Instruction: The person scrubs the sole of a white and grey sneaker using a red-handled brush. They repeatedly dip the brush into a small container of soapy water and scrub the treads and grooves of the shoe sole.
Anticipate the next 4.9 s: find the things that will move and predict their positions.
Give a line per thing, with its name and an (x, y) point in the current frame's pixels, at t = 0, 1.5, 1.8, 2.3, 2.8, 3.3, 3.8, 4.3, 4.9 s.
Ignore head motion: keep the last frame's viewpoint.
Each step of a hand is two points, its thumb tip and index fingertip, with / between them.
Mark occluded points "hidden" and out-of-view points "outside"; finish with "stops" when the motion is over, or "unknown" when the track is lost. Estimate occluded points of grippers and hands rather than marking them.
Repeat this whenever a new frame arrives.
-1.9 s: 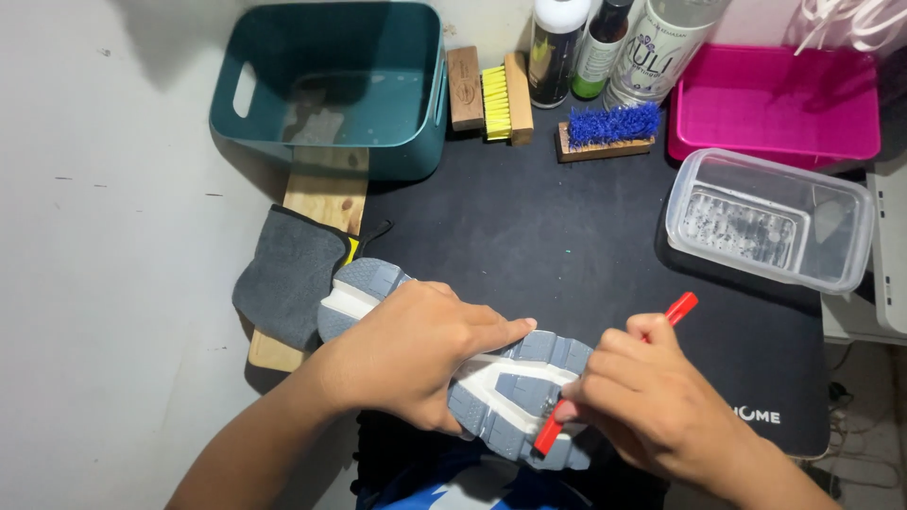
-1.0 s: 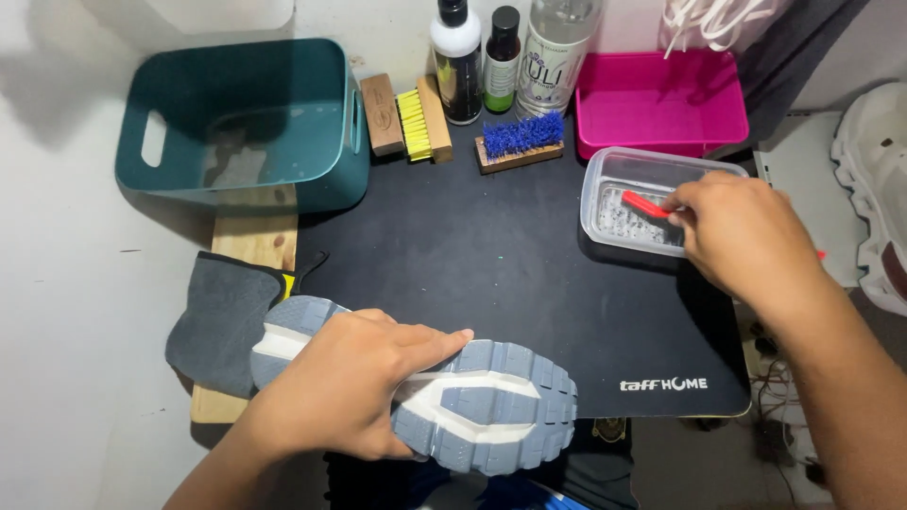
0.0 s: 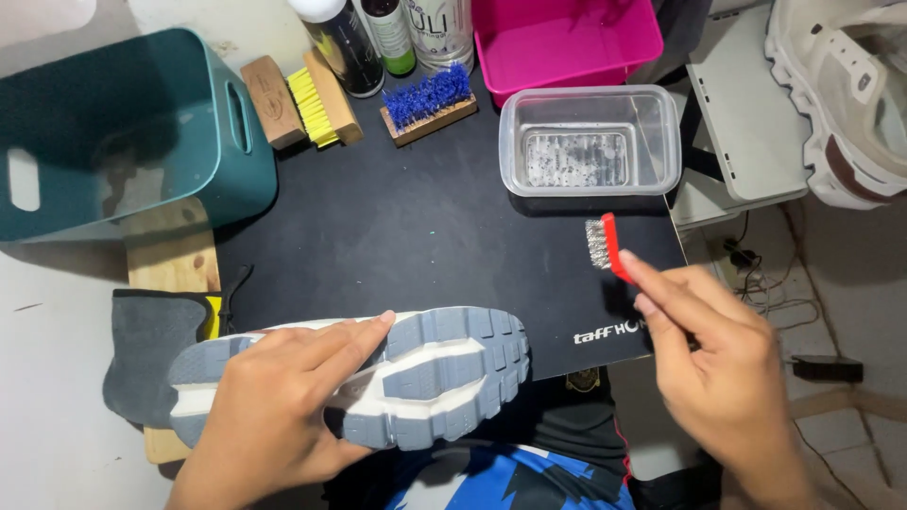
white and grey sneaker: (357, 382) (359, 397) (355, 387) (356, 394) (352, 398) (355, 401) (336, 391) (318, 417) (339, 408)
red-handled wire brush: (641, 295) (549, 396) (552, 389) (549, 369) (557, 368) (660, 192) (605, 150) (616, 263) (564, 408)
left hand: (390, 425)/(389, 317) (386, 439)/(384, 336) (373, 437)/(378, 330) (375, 440)/(377, 334) (388, 435)/(378, 334) (400, 448)/(380, 334) (332, 448)/(253, 342) (323, 467)/(243, 376) (351, 465)/(277, 374)
right hand: (645, 300)/(627, 255) (575, 415)/(540, 362) (580, 409)/(543, 354) (569, 377)/(535, 332) (584, 388)/(541, 335) (673, 211)/(615, 175) (622, 161)/(575, 148) (601, 249)/(591, 250) (493, 397)/(548, 430)

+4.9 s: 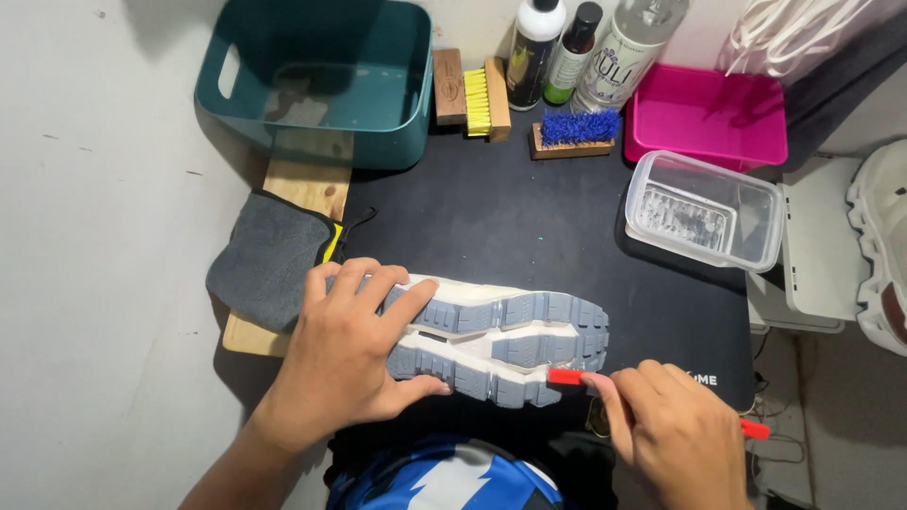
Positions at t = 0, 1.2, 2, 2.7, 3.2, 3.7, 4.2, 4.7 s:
white and grey sneaker: (461, 337) (466, 340) (472, 336) (472, 333) (488, 331) (568, 318) (559, 303) (534, 252)
red-handled wire brush: (658, 399) (656, 406) (668, 384) (667, 394) (656, 347) (782, 304) (702, 138) (658, 158)
left hand: (447, 392)/(428, 288) (451, 396)/(448, 301) (454, 392)/(452, 296) (456, 391)/(450, 295) (481, 387)/(445, 304) (524, 428)/(469, 299) (543, 232)/(607, 138) (481, 124)/(521, 140)
right hand: (592, 374)/(633, 417) (586, 375)/(630, 421) (594, 375)/(628, 398) (643, 378)/(637, 379) (619, 376)/(630, 279) (732, 308)/(711, 214) (616, 153)/(610, 105) (663, 190)/(644, 122)

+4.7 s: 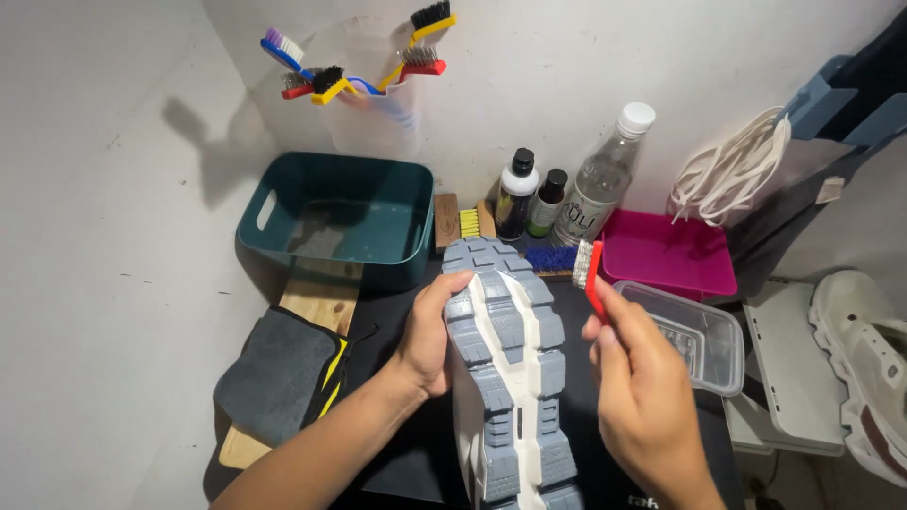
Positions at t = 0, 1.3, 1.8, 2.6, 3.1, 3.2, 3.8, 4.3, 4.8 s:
white and grey sneaker: (510, 380) (505, 374) (506, 378) (517, 397) stops
red-handled wire brush: (602, 309) (553, 328) (572, 373) (567, 364) (560, 430) (562, 461) (563, 411) (563, 399) (563, 448)
left hand: (466, 274)/(499, 285) (492, 299)/(509, 279) (491, 296)/(508, 296) (501, 306)/(524, 307) (487, 301)/(503, 308) (486, 301)/(507, 302) (493, 305)/(514, 303) (492, 303)/(509, 305) (486, 300)/(514, 307)
right hand: (608, 335)/(591, 280) (559, 358)/(536, 299) (595, 411)/(550, 336) (579, 386)/(549, 324) (560, 464)/(552, 387) (570, 502)/(555, 415) (568, 449)/(561, 365) (560, 427)/(562, 355) (578, 485)/(553, 406)

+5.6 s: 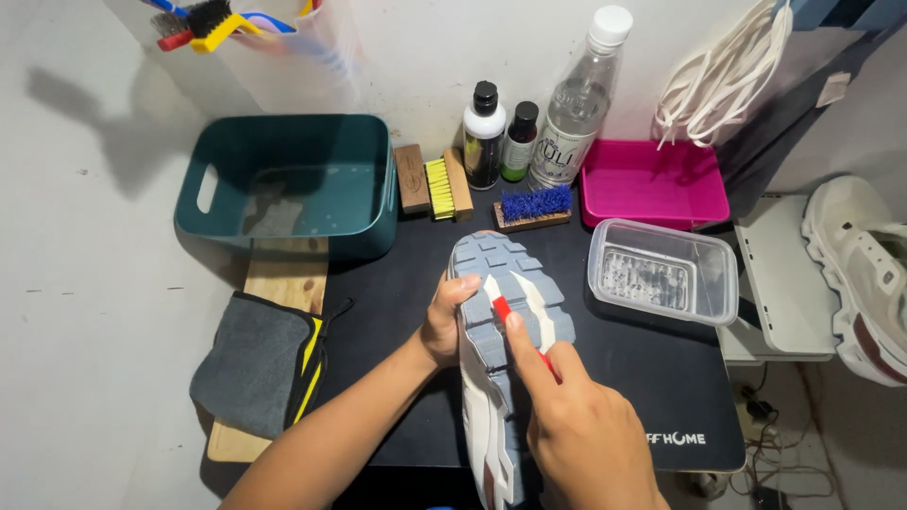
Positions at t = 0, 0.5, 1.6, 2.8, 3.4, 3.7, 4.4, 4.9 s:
white and grey sneaker: (505, 366) (502, 371) (512, 373) (520, 379) stops
red-handled wire brush: (539, 357) (536, 358) (546, 339) (575, 423) (538, 382) (563, 436) (536, 366) (544, 373)
left hand: (474, 278)/(503, 244) (472, 283)/(498, 252) (490, 277)/(506, 255) (478, 285)/(504, 252) (479, 301)/(514, 253) (476, 301)/(509, 254) (488, 309)/(517, 260) (491, 309)/(517, 257)
right hand: (551, 403)/(513, 321) (543, 402)/(513, 320) (564, 377)/(516, 293) (605, 465)/(544, 375) (548, 423)/(516, 341) (565, 486)/(538, 394) (545, 424)/(515, 329) (552, 416)/(522, 336)

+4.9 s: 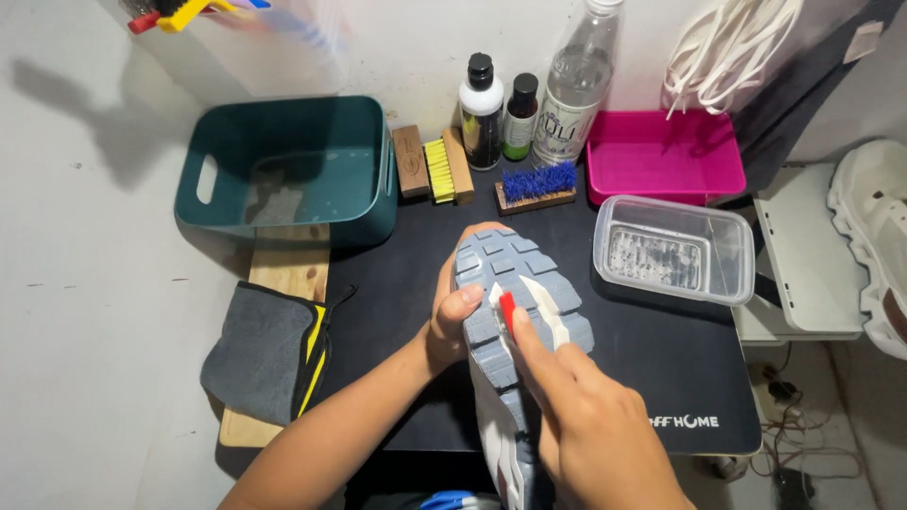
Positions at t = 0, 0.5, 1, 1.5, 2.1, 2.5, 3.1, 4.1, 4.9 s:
white and grey sneaker: (517, 357) (515, 360) (518, 363) (519, 363) (530, 369) stops
red-handled wire brush: (540, 354) (540, 359) (545, 355) (551, 364) (567, 391) (560, 367) (596, 440) (598, 449) (570, 390)
right hand: (549, 398)/(517, 317) (550, 411)/(515, 316) (567, 414)/(517, 313) (575, 414)/(528, 321) (596, 452)/(540, 343) (578, 417)/(537, 323) (654, 477)/(570, 400) (648, 491)/(571, 408) (603, 422)/(548, 351)

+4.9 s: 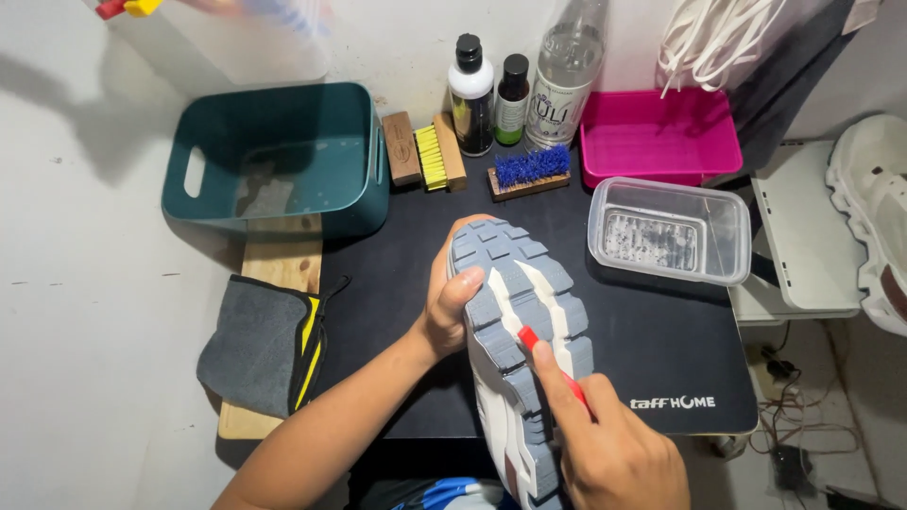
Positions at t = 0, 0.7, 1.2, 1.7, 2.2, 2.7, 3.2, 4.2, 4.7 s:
red-handled wire brush: (567, 380) (591, 421) (581, 398) (590, 383) (606, 434) (610, 485) (607, 483) (587, 471) (592, 455)
left hand: (480, 275)/(501, 230) (478, 269)/(498, 230) (471, 270)/(491, 230) (472, 270)/(483, 233) (475, 259)/(484, 232) (469, 274)/(489, 234) (467, 275)/(491, 236) (458, 288)/(486, 234) (470, 273)/(494, 239)
right hand: (601, 411)/(544, 341) (621, 472)/(563, 380) (606, 446)/(561, 360) (606, 426)/(577, 344) (634, 483)/(581, 395) outside/(586, 444) outside/(584, 436) outside/(572, 426) (624, 489)/(572, 405)

